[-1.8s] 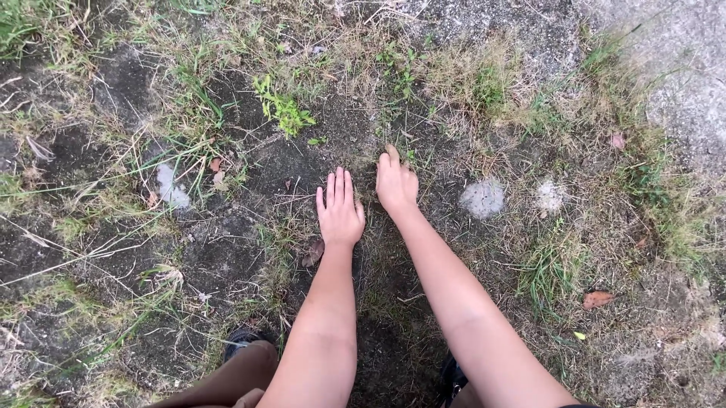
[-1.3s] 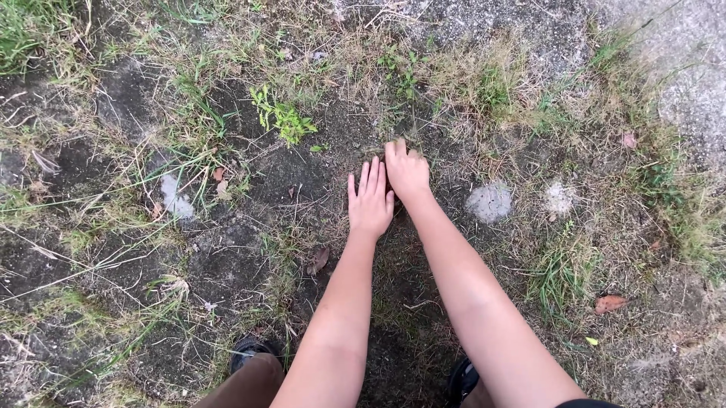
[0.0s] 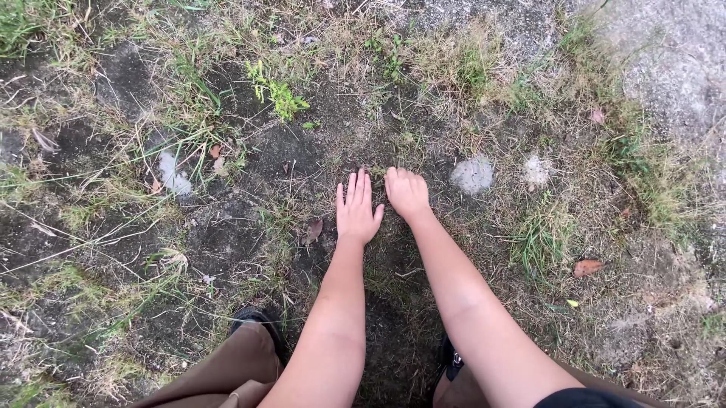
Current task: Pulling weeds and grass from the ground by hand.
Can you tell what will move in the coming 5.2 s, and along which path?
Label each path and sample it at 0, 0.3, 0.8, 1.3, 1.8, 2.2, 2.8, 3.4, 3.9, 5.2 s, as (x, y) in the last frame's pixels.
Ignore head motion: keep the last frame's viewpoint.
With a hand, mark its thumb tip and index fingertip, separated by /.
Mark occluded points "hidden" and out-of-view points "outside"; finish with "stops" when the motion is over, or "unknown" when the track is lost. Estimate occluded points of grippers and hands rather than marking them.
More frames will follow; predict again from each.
small clump of dry weeds: (377, 178) (377, 178) (388, 154) (393, 152) (397, 182) (383, 207) (397, 198) (430, 189) (528, 199) hidden
left hand: (382, 206)/(364, 173) (398, 220)/(368, 180) (402, 194)/(385, 155) (402, 196)/(386, 155) (395, 206)/(382, 163) (373, 206)/(387, 174) (388, 189)/(394, 178) (411, 182)/(423, 166) (490, 199)/(498, 175) (512, 210)/(513, 208)
right hand: (386, 175)/(394, 178) (390, 170)/(385, 154) (395, 158)/(401, 150) (394, 148)/(404, 150) (396, 183)/(405, 187) (376, 204)/(382, 204) (392, 194)/(397, 186) (429, 183)/(428, 169) (497, 189)/(485, 186) (561, 247)/(566, 238)

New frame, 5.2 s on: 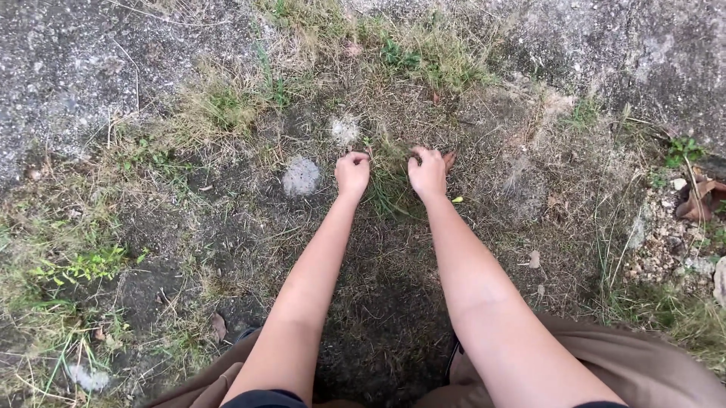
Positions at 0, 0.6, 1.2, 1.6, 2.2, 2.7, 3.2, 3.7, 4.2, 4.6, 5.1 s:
bunch of long green grass: (390, 185) (376, 183) (365, 162) (363, 154) (361, 153) (362, 152) (396, 153) (434, 148) (457, 154) (456, 156) (458, 168)
left hand: (364, 159)/(366, 156) (369, 179)/(350, 170) (365, 175)/(357, 167) (365, 173)/(360, 157) (361, 164)/(353, 160) (354, 161)/(363, 158) (381, 167)/(382, 158) (420, 163)/(416, 151) (439, 171)/(436, 153) (443, 181)/(439, 166) (406, 172)/(415, 154)
right hand: (412, 160)/(414, 148) (386, 169)/(390, 143) (374, 171)/(369, 161) (370, 164)/(371, 155) (365, 172)/(374, 163) (362, 169)/(368, 159) (394, 162)/(418, 150) (435, 165)/(453, 150) (454, 170)/(474, 156) (446, 178)/(459, 161) (457, 146)/(474, 138)

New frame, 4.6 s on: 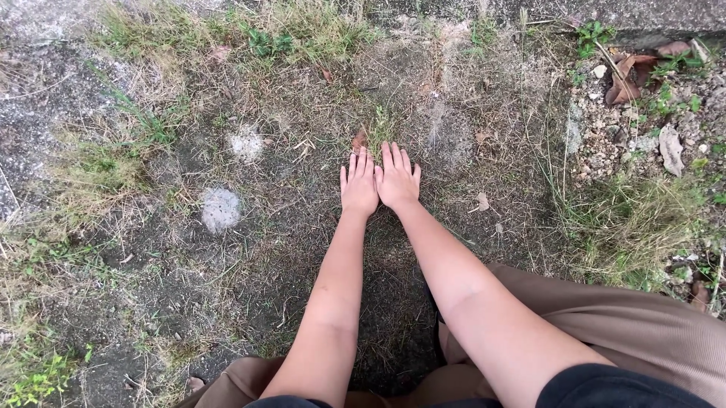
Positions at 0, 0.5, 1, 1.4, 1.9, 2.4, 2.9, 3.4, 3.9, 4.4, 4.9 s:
bunch of long green grass: (381, 138) (385, 157) stops
left hand: (376, 170)/(368, 152) (332, 175)/(335, 152) (275, 179)/(262, 166) (278, 205)/(264, 189) (281, 210)/(265, 191) (267, 213)/(235, 200) (266, 216)/(231, 204) (270, 224)/(237, 205) (268, 229)/(236, 213) (263, 231)/(233, 217) (261, 233)/(252, 229)
right hand: (377, 167)/(386, 143) (375, 136)/(391, 119) (335, 163)/(337, 148) (323, 181)/(331, 170) (277, 201)/(284, 174) (291, 188)/(289, 184) (296, 186)/(293, 187) (296, 193)/(294, 200) (260, 218)/(261, 208) (272, 210)/(270, 211) (259, 218)/(259, 220)

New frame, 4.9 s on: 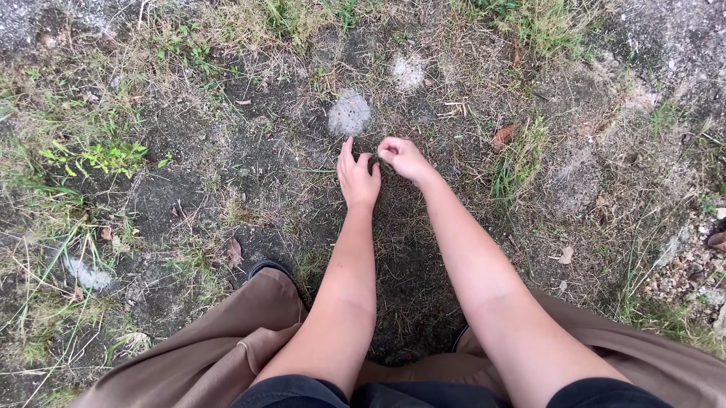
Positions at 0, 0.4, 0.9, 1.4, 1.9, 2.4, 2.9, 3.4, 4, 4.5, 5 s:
left hand: (376, 166)/(370, 158) (371, 161)/(369, 163) (360, 163)/(359, 164) (372, 175)/(369, 174) (347, 171)/(345, 173) (345, 175)/(342, 174) (343, 176)/(343, 178) (363, 165)/(352, 158) (366, 142)/(365, 145) (388, 142)/(384, 140) (385, 148)/(382, 144)
right hand: (379, 153)/(378, 155) (374, 155)/(386, 147) (387, 149)/(390, 152) (407, 137)/(407, 141) (384, 158)/(388, 161) (389, 166)/(393, 169) (390, 166)/(394, 168) (398, 163)/(401, 164) (418, 142)/(421, 148) (408, 137)/(410, 137) (406, 136)/(407, 135)

